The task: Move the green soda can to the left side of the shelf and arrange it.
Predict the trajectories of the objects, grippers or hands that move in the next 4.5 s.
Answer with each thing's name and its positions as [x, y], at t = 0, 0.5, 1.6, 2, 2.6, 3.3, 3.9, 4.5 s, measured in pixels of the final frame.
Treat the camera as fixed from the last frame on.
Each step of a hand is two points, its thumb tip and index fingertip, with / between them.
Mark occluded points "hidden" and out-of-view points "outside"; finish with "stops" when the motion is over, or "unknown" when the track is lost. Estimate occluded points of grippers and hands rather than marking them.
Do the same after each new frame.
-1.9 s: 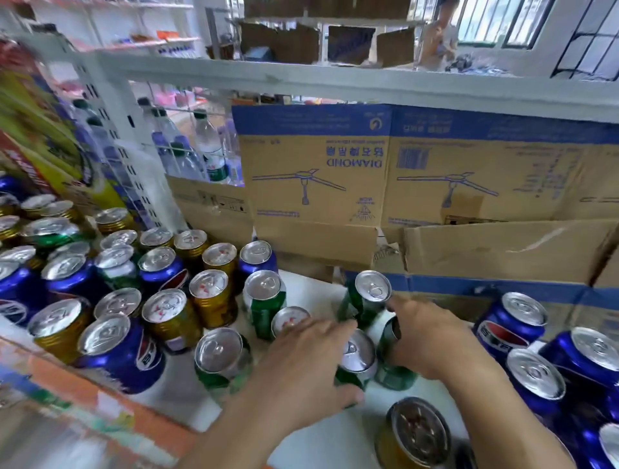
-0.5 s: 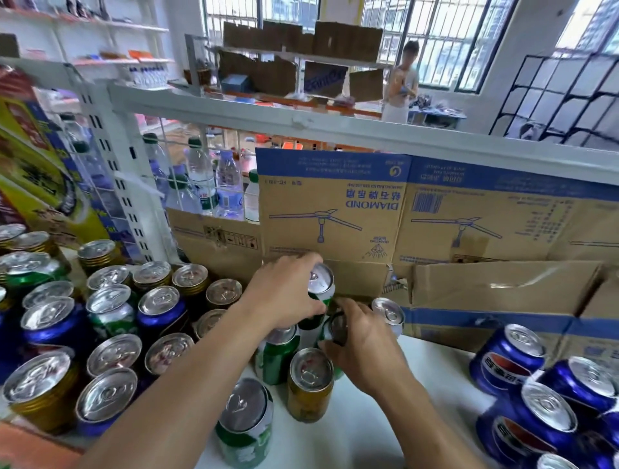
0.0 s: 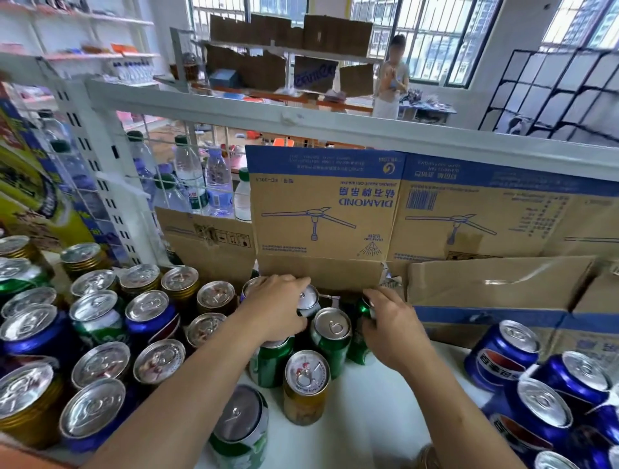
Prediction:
green Sprite can: [366, 327] [363, 370] [374, 360] stops
gold Red Bull can: [306, 387] [306, 387] [175, 335] [31, 354] outside outside outside outside
gold Red Bull can: [205, 332] hidden hidden [215, 317] [158, 295] outside outside outside
left hand: [306, 314]/[310, 269] [285, 338]/[280, 323] [190, 368]/[189, 273] [53, 386]/[57, 299] outside outside outside outside
right hand: [361, 316]/[362, 287] [350, 367]/[355, 332] [261, 302]/[257, 295] [204, 348]/[199, 304] [106, 324]/[139, 245] outside outside outside

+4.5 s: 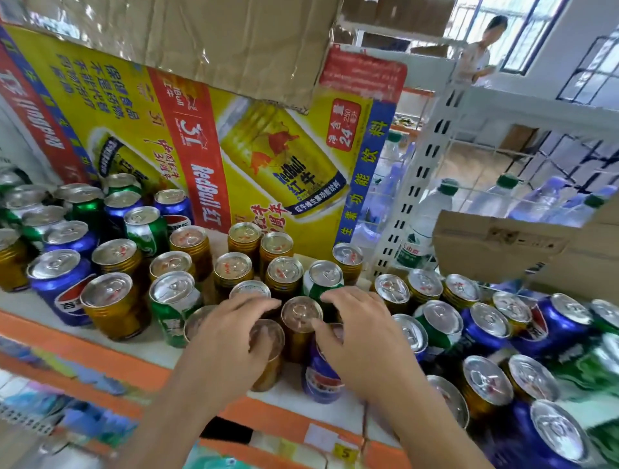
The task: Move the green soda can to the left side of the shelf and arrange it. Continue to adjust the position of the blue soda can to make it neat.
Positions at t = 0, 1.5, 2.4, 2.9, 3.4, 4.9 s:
green Sprite can: [323, 285] [548, 261] outside outside outside outside
green Sprite can: [436, 330] [573, 292] outside outside stops
left hand: [263, 325]/[281, 299] [575, 272]/[549, 215] outside outside outside [480, 388]/[490, 346]
right hand: [314, 311]/[314, 289] [565, 299]/[609, 274] outside outside outside [534, 399]/[497, 354]

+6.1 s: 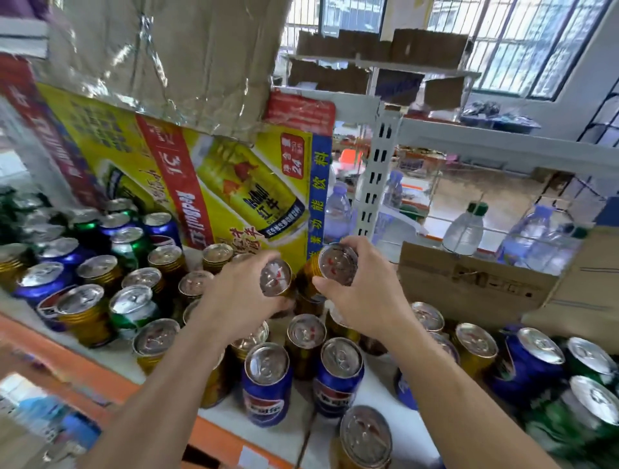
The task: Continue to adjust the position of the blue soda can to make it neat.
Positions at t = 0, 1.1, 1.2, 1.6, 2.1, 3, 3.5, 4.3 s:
gold Red Bull can: [276, 280] [277, 310] [276, 309] [273, 300] [268, 295] hidden hidden hidden
gold Red Bull can: [329, 271] [305, 281] [304, 280] [300, 299] [301, 307] hidden hidden hidden
blue Pepsi can: [266, 383] [266, 383] [266, 383] [266, 383] [266, 383] [345, 337] outside outside
blue Pepsi can: [338, 375] [338, 375] [338, 375] [338, 375] [338, 375] [427, 355] outside outside
left hand: [300, 301]/[283, 249] [287, 317]/[284, 294] [287, 318]/[284, 297] [278, 303]/[275, 292] [285, 299]/[285, 285] [365, 356]/[385, 298] outside outside
right hand: [312, 275]/[335, 238] [289, 269]/[319, 268] [290, 266]/[324, 271] [287, 310]/[302, 294] [318, 314]/[330, 301] [412, 346]/[451, 327] outside outside

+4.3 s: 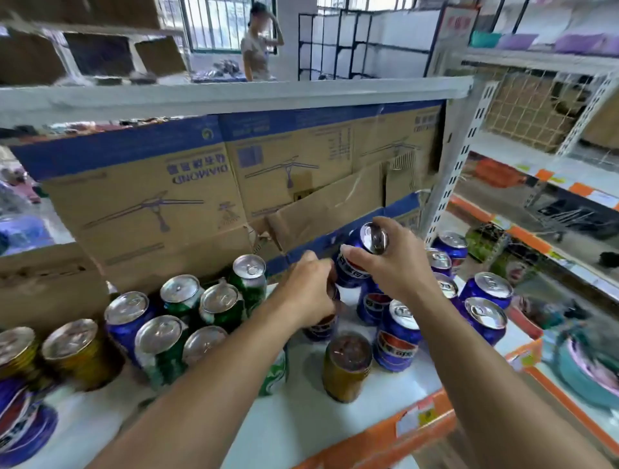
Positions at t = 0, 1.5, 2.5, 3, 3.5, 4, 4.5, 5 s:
blue Pepsi can: [321, 311] [325, 324] [346, 308] stops
blue Pepsi can: [360, 251] [343, 267] stops
gold Red Bull can: [346, 366] [346, 366] [331, 390] [271, 424] [77, 376] outside outside outside
left hand: [348, 306]/[332, 283] [295, 303]/[289, 286] [220, 350]/[204, 312] [153, 363]/[157, 312] outside/[8, 459] outside unknown
right hand: [343, 243]/[364, 218] [304, 271]/[321, 287] [321, 355]/[323, 329] [251, 418]/[251, 363] [40, 427]/[22, 347] outside outside outside

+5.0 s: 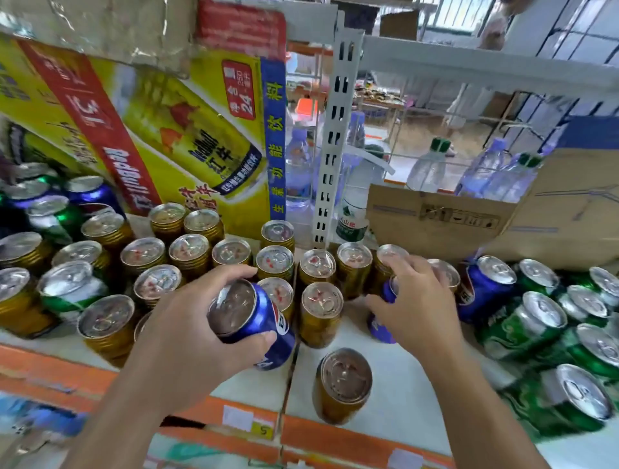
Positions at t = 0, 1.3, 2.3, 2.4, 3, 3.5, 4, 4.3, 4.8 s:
blue Pepsi can: [251, 323] outside outside outside outside stops
blue Pepsi can: [386, 311] outside outside outside outside stops
blue Pepsi can: [483, 287] [483, 287] [483, 287] [483, 287] [483, 287] [476, 290] [470, 302] [471, 314] [528, 293]
gold Red Bull can: [342, 385] [342, 385] [342, 385] [342, 385] [342, 385] [350, 380] [358, 375] [308, 341] [293, 353]
left hand: [273, 351]/[267, 275] outside outside outside outside/[597, 288] [427, 380]/[384, 319] [375, 382]/[355, 328] [327, 349]/[297, 305] [400, 348]/[392, 311]
right hand: [370, 290]/[383, 250] outside outside outside outside [476, 288]/[481, 264] [471, 300]/[470, 272] [458, 308]/[470, 288] [516, 288]/[526, 262]

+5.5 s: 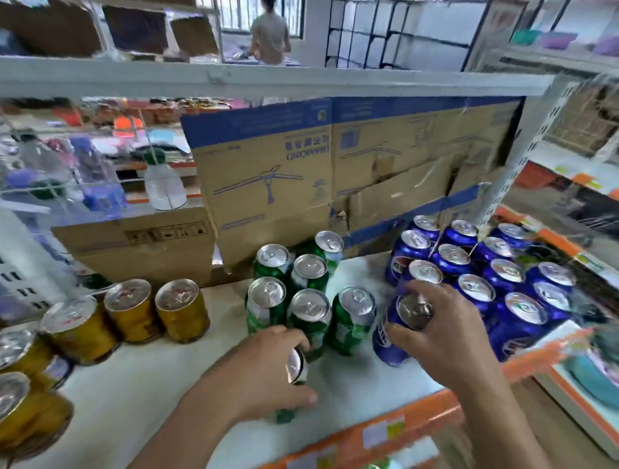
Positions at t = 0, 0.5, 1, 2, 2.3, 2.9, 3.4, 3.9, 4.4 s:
green Sprite can: [289, 382] [290, 378] [243, 378] [181, 399] [185, 403] [185, 403] [185, 403] [185, 403] hidden
gold Red Bull can: [182, 309] [182, 309] [182, 309] [170, 319] [45, 353] outside outside outside hidden
gold Red Bull can: [133, 310] [133, 310] [133, 310] [133, 310] [122, 318] [96, 337] [75, 367] outside outside
left hand: [323, 393]/[316, 345] [323, 374]/[309, 341] [273, 372]/[257, 339] [137, 422]/[116, 370] outside outside outside outside outside
right hand: [387, 331]/[400, 286] [385, 331]/[392, 294] [302, 317]/[295, 285] [130, 329]/[150, 286] outside [32, 333]/[44, 323] [75, 372]/[85, 341] outside outside

